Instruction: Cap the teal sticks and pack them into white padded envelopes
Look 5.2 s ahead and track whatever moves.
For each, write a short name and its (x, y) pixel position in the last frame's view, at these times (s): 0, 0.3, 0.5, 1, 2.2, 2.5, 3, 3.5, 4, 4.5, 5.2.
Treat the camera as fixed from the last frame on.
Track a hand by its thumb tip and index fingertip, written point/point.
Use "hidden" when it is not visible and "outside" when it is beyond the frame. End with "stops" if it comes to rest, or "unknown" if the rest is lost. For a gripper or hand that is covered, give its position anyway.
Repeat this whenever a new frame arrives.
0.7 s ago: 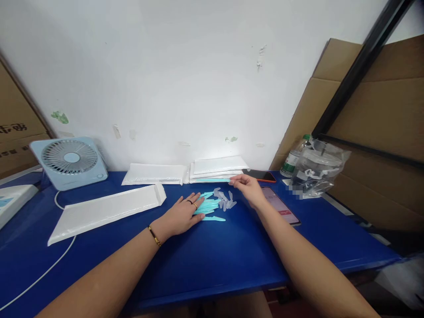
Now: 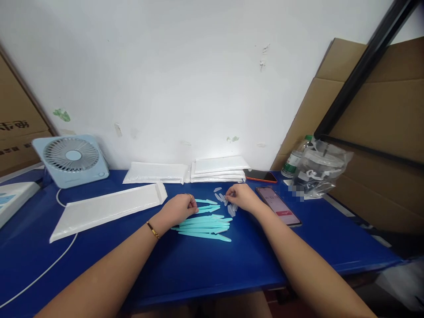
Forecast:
left hand: (198, 210)/(195, 211) (197, 204)/(194, 206) (198, 204)/(194, 206) (199, 204)/(195, 206) (195, 203)/(194, 208) (200, 206)/(201, 203) (199, 211)/(196, 212) (199, 204)/(196, 204) (203, 209)/(202, 211) (200, 207)/(199, 208) (208, 219)/(206, 219)
right hand: (229, 198)/(227, 199) (225, 195)/(222, 196) (222, 198)/(219, 198) (217, 202)/(213, 201) (217, 201)/(214, 205) (225, 195)/(221, 196) (229, 203)/(228, 202) (223, 204)/(222, 203) (230, 205)/(226, 204) (228, 201)/(218, 194) (229, 195)/(228, 194)

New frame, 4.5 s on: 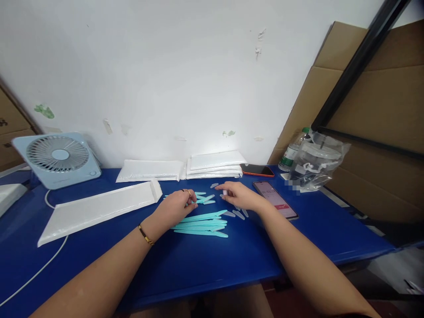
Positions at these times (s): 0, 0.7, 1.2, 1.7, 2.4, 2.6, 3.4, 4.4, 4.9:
left hand: (196, 204)/(194, 205) (204, 217)/(202, 216) (195, 200)/(195, 204) (194, 195)/(195, 194) (202, 216)/(197, 220) (198, 206)/(194, 210) (201, 211)/(198, 208) (199, 199)/(196, 200) (202, 223)/(199, 222)
right hand: (224, 197)/(214, 190) (225, 191)/(224, 190) (226, 195)/(228, 191) (219, 198)/(218, 194) (230, 205)/(226, 205) (227, 200)/(224, 201) (233, 191)/(233, 193) (212, 192)/(214, 190) (239, 217)/(236, 215)

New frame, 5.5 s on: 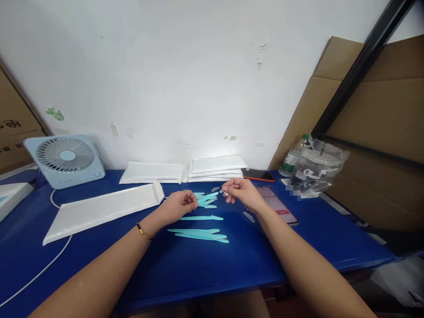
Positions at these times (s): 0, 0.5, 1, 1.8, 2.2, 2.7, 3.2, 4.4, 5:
left hand: (199, 205)/(196, 206) (201, 205)/(198, 206) (201, 220)/(200, 219) (199, 203)/(195, 204) (199, 202)/(196, 204) (201, 227)/(199, 228) (196, 212)/(195, 218) (200, 218)/(197, 222) (195, 199)/(192, 207)
right hand: (224, 188)/(224, 188) (216, 190)/(220, 196) (253, 219)/(251, 214) (220, 188)/(226, 188) (215, 194)/(221, 193) (251, 206)/(249, 205) (225, 195)/(228, 192) (228, 198)/(226, 197) (220, 198)/(215, 197)

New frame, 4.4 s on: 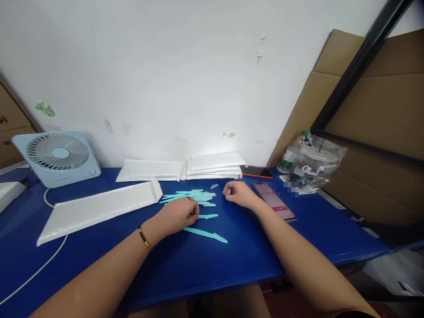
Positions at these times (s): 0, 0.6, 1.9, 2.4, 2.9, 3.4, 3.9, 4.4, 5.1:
bunch of teal sticks: (195, 197) (195, 197) (195, 197) (195, 197) (195, 197) (201, 205) (205, 206) (204, 202) (202, 204)
clear plastic cap: (214, 186) hidden (213, 188) (217, 188) (208, 195) hidden hidden hidden hidden
left hand: (199, 215)/(195, 219) (193, 197)/(190, 205) (206, 241)/(205, 235) (195, 199)/(191, 202) (199, 200)/(196, 202) (194, 212)/(192, 199) (192, 213)/(194, 206) (195, 209)/(199, 195) (191, 203)/(187, 204)
right hand: (227, 195)/(225, 194) (219, 195)/(214, 195) (219, 191)/(214, 189) (220, 190)/(216, 190) (211, 198)/(207, 197) (213, 219)/(206, 189) (212, 213)/(207, 203) (200, 203)/(195, 188) (209, 207)/(206, 203)

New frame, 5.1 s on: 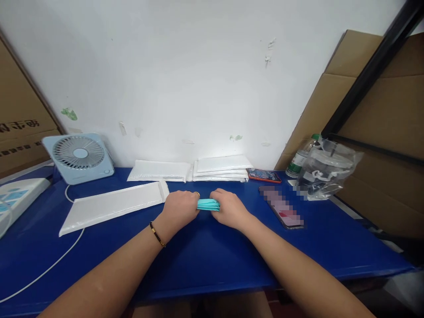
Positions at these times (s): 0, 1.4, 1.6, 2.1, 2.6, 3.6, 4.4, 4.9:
bunch of teal sticks: (207, 205) (202, 195) (203, 194) (215, 191) (221, 188) (217, 192) (214, 206) hidden
white padded envelope: (114, 206) (114, 206) (114, 206) (117, 203) (165, 192) (174, 195) (172, 209) (174, 208)
left hand: (197, 204)/(194, 205) (183, 172)/(196, 189) (185, 172)/(198, 182) (142, 211)/(144, 184) (182, 199)/(187, 181) (186, 200)/(192, 188) (201, 215)/(204, 202) (201, 221)/(207, 193)
right hand: (214, 208)/(212, 204) (206, 204)/(204, 204) (207, 203)/(210, 207) (222, 197)/(224, 200) (237, 194)/(235, 191) (237, 189)/(233, 189) (214, 218)/(203, 198) (228, 201)/(217, 189)

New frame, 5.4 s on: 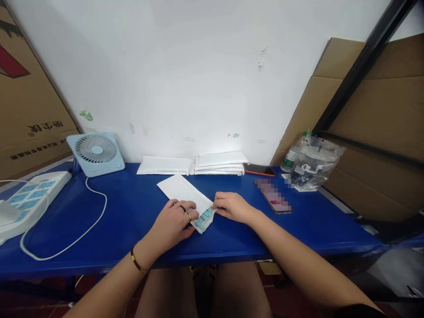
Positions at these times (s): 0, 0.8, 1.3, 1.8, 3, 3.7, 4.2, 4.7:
white padded envelope: (187, 200) (194, 214) (195, 214) (197, 214) (196, 203) (218, 155) stops
white padded envelope: (166, 164) (166, 164) (166, 164) (166, 164) (166, 164) (166, 164) (165, 164) (175, 182)
left hand: (192, 224)/(198, 220) (177, 258)/(187, 255) (178, 259)/(186, 256) (178, 259)/(186, 256) (191, 220)/(186, 226) (183, 179)/(182, 180) (166, 179)/(165, 176) (160, 170)/(159, 169)
right hand: (217, 210)/(214, 211) (191, 237)/(187, 222) (202, 246)/(193, 221) (200, 240)/(194, 220) (203, 233)/(197, 222) (236, 149)/(239, 148) (181, 174)/(179, 164) (197, 192)/(190, 188)

